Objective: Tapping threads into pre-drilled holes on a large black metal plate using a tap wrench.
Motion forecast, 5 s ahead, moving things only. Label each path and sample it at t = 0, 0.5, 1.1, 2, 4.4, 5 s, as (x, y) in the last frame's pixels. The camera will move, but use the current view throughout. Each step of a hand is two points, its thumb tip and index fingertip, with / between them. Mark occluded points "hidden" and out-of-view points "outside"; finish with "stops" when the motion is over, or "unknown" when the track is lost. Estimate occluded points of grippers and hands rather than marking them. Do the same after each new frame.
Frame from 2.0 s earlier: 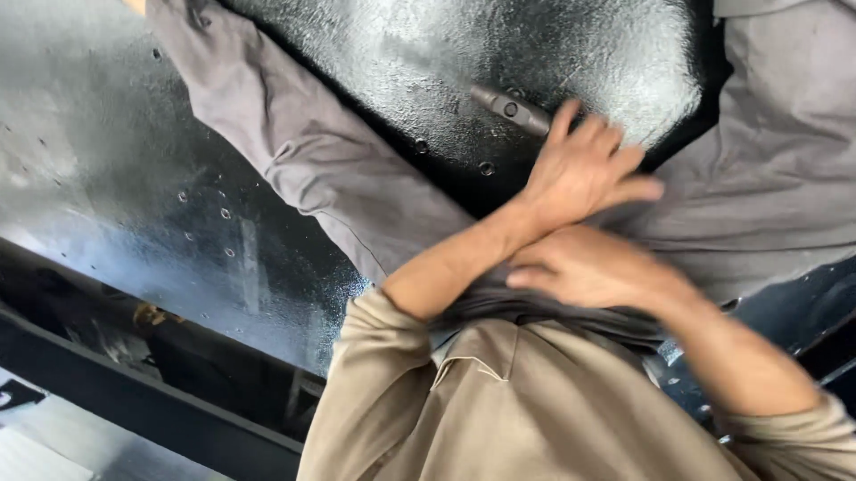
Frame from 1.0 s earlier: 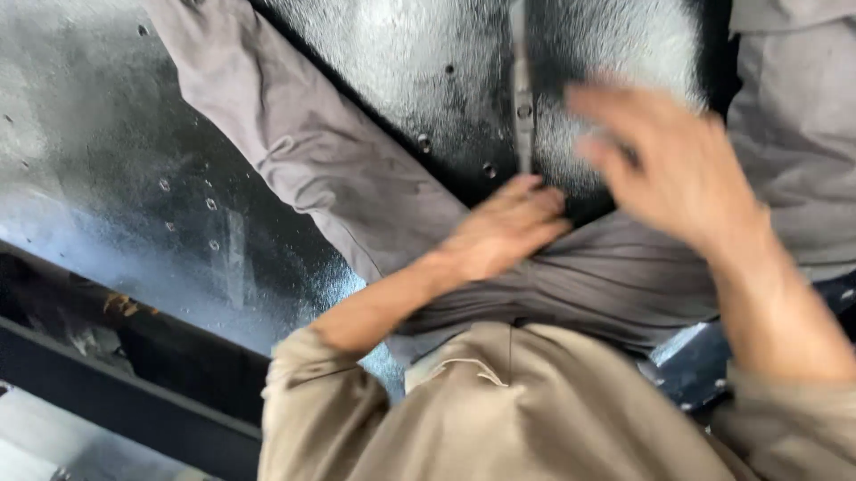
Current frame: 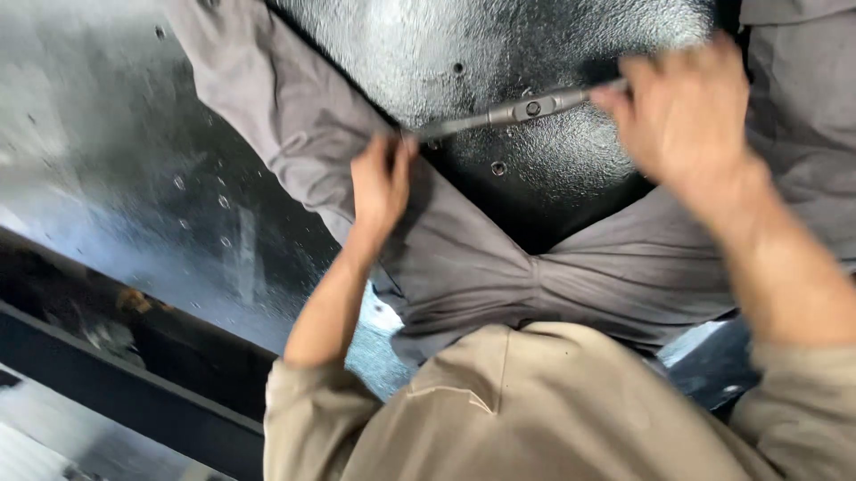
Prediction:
metal tap wrench with tap: (532, 108) (542, 118) hidden hidden hidden (550, 108)
left hand: (416, 143)/(407, 143) (588, 233)/(604, 211) unknown
right hand: (590, 120)/(624, 76) (556, 169)/(551, 143) (511, 279)/(513, 249) (511, 258)/(508, 242) (447, 72)/(446, 65) (508, 49)/(535, 31)

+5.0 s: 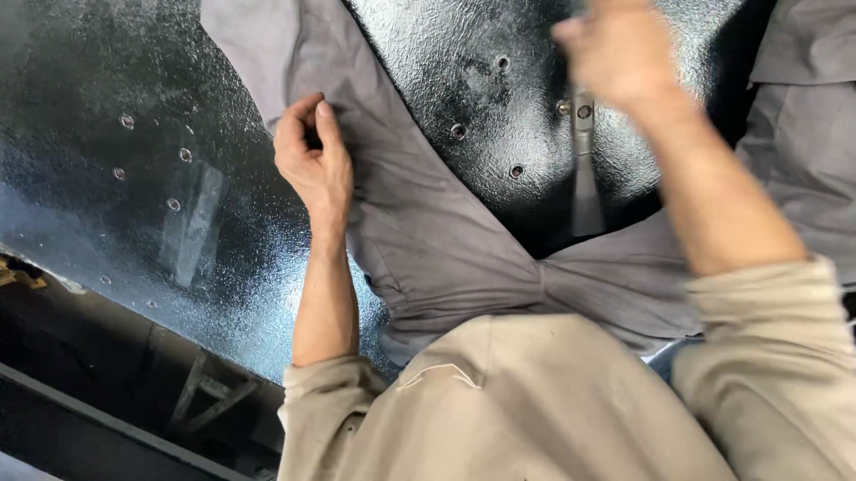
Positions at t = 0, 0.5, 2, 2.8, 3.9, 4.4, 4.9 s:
metal tap wrench with tap: (583, 112) hidden (585, 109) (584, 116) (606, 92) (558, 172) (529, 183)
left hand: (318, 107)/(312, 100) (333, 109)/(324, 104) (335, 113)/(332, 110) stops
right hand: (558, 47)/(581, 36) (529, 128)/(526, 115) (607, 129)/(586, 88) (598, 122)/(584, 88) (606, 116)/(608, 92) (559, 188)/(571, 167) (534, 191)/(540, 168)

